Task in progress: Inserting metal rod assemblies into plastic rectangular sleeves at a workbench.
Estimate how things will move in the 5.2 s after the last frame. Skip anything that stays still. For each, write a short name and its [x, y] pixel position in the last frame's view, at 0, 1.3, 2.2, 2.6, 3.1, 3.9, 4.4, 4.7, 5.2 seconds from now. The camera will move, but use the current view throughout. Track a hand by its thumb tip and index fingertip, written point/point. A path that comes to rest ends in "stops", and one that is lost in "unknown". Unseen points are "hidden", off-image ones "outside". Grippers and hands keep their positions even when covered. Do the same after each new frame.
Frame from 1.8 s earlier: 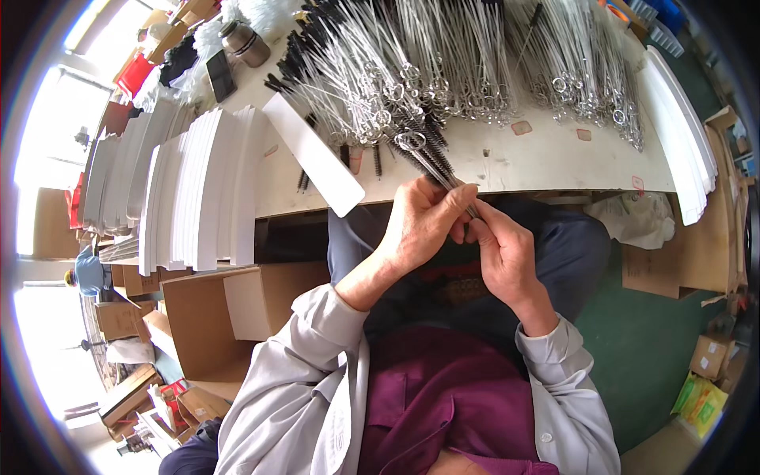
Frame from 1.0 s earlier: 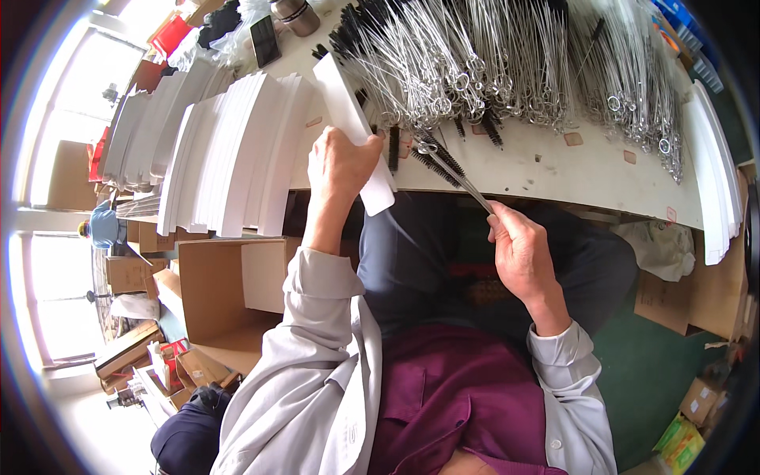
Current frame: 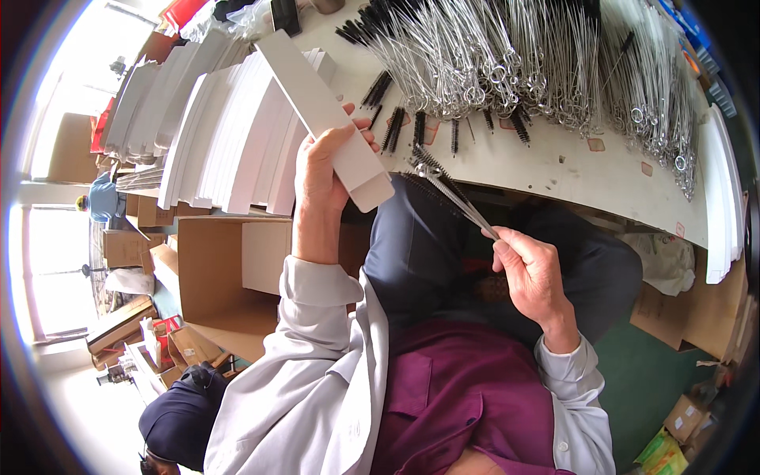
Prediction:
bundle of black and white wire brushes: [460, 199] [453, 220] [470, 211] [498, 226] [502, 237] [508, 253] [500, 260] [497, 261] [495, 247]
long white sleeve box: [325, 120] [327, 114] [359, 148] [402, 153] [433, 182] [422, 264] [416, 265] [419, 269] [429, 270]
left hand: [346, 126]/[348, 107] [360, 127]/[374, 109] [387, 142]/[404, 139] [433, 159]/[450, 156] [472, 286]/[472, 255] [457, 269]/[467, 233] [450, 272]/[459, 233] [457, 277]/[463, 240] [466, 276]/[464, 236]
right hand: [501, 239]/[489, 228] [499, 250]/[490, 254] [480, 230]/[490, 201] [472, 232]/[498, 199] [497, 249]/[524, 208] [534, 230]/[515, 240] [514, 239]/[510, 240] [504, 238]/[498, 238] [493, 256]/[513, 215]

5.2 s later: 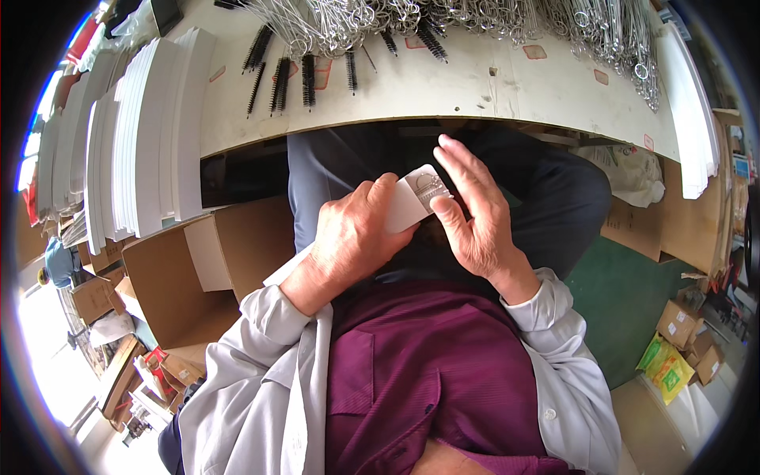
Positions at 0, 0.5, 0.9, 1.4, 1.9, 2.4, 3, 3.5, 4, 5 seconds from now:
long white sleeve box: [359, 230] [376, 219] [377, 220] [379, 223] [377, 223] [378, 224] [378, 226] [382, 221] [383, 213] [87, 176]
left hand: [407, 225]/[392, 181] [409, 223]/[394, 176] [417, 229]/[408, 166] [414, 225]/[413, 180] [415, 220]/[398, 169] [417, 219]/[403, 178] [417, 219]/[404, 178] [413, 217]/[398, 174] [414, 208]/[398, 163] [89, 178]/[82, 174]
right hand: [427, 200]/[443, 146] [409, 218]/[409, 180] [437, 201]/[418, 194] [429, 199]/[427, 184] [420, 197]/[416, 196] [418, 188]/[422, 192] [421, 187]/[426, 197] [405, 209]/[409, 168] [410, 197]/[407, 166] [450, 87]/[447, 82]

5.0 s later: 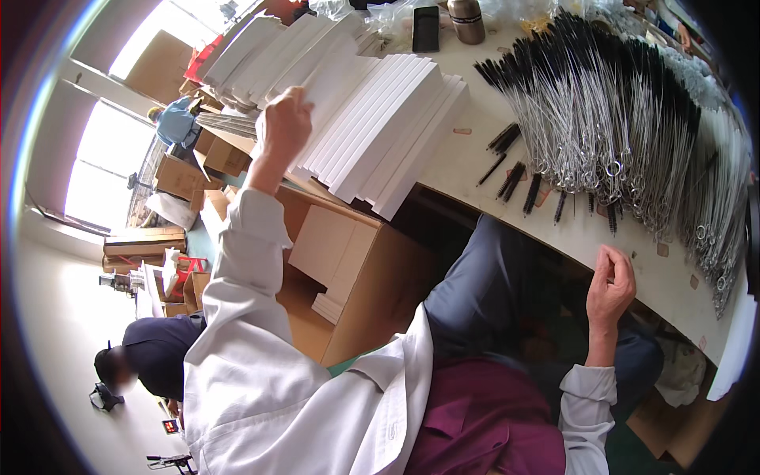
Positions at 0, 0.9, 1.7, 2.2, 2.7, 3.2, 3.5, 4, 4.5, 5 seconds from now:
long white sleeve box: hidden hidden [741, 319] [736, 322] [737, 305] [573, 265] [566, 256] [552, 255] [550, 261] [552, 264]
left hand: [308, 102]/[303, 93] [290, 90]/[280, 72] [515, 184]/[519, 171] [518, 185]/[519, 171] [531, 206]/[540, 194] [595, 316]/[638, 287] [582, 289]/[620, 259] [574, 287]/[610, 260] [570, 294]/[604, 267] [581, 301]/[609, 272]

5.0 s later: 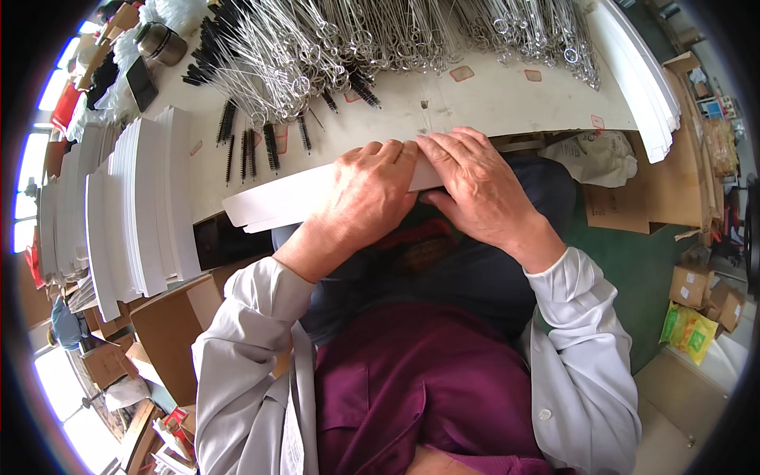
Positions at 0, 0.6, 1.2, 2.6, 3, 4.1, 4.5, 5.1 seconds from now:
long white sleeve box: [344, 188] [371, 177] [369, 135] [388, 157] [333, 219] [359, 247] [359, 252] [361, 255]
left hand: [407, 191]/[410, 143] [391, 199]/[385, 148] [381, 155]/[368, 113] [299, 200]/[305, 160] [365, 230]/[356, 175] [393, 245]/[380, 198] [394, 247]/[384, 214] [398, 245]/[374, 202]
right hand: [430, 192]/[424, 139] [431, 184]/[423, 138] [447, 135]/[427, 101] [485, 146]/[473, 108] [422, 183]/[397, 158] [393, 229]/[393, 234] [393, 232]/[394, 210] [386, 222]/[387, 218]

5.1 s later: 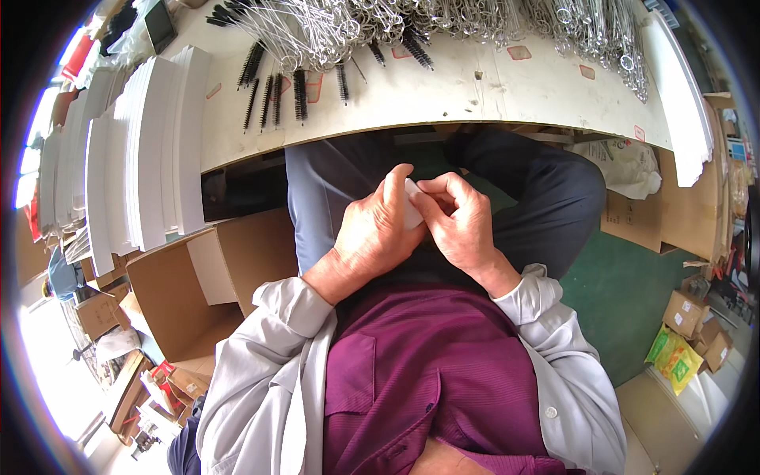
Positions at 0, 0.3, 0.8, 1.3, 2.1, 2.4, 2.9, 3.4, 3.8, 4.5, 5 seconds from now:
long white sleeve box: [384, 223] [382, 222] [369, 225] [376, 220] [384, 220] [386, 212] [307, 175] [231, 139] stops
ring set of black-bristled wire brushes: hidden hidden hidden hidden hidden hidden hidden hidden [252, 38] [218, 28] [145, 21]
left hand: [424, 218]/[406, 169] [421, 217]/[405, 176] [414, 215]/[404, 183] [417, 213]/[404, 170] [411, 215]/[403, 172] [415, 206]/[407, 161] [328, 180]/[287, 150] [248, 68]/[221, 78] [287, 72]/[283, 65] [239, 34]/[237, 40] [88, 48]/[103, 41]
right hand: [416, 192]/[418, 188] [427, 184]/[426, 186] [430, 181]/[430, 192] [422, 187]/[422, 171] [400, 220]/[408, 175] [410, 196]/[411, 167] [450, 129]/[452, 115] [458, 90]/[458, 83] [460, 91]/[460, 84] [285, 78]/[266, 55] [291, 49]/[279, 31]

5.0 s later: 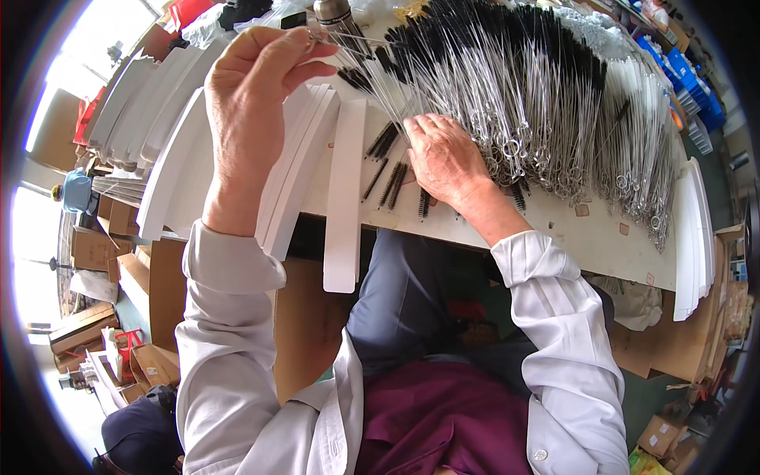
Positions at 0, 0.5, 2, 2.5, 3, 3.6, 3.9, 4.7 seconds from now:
ring set of black-bristled wire brushes: [362, 62] [333, 19] [642, 240] [644, 241] [644, 239] [644, 237] [643, 238] [654, 253]
ring set of white-bristled wire brushes: hidden hidden hidden [633, 158] [643, 161] [637, 138] [635, 137] [652, 185]
left hand: [295, 31]/[311, 39] [210, 35]/[246, 6] [626, 183]/[620, 184] [628, 188]/[621, 188] [637, 174]/[630, 175] [624, 150]/[627, 160] [634, 145]/[628, 159] [631, 211]/[617, 223]
right hand: [418, 144]/[412, 120] [407, 148]/[406, 130] [637, 236]/[622, 230] [636, 241]/[624, 234] [635, 240]/[623, 234] [635, 239]/[623, 233] [634, 239]/[622, 233] [649, 255]/[634, 246]

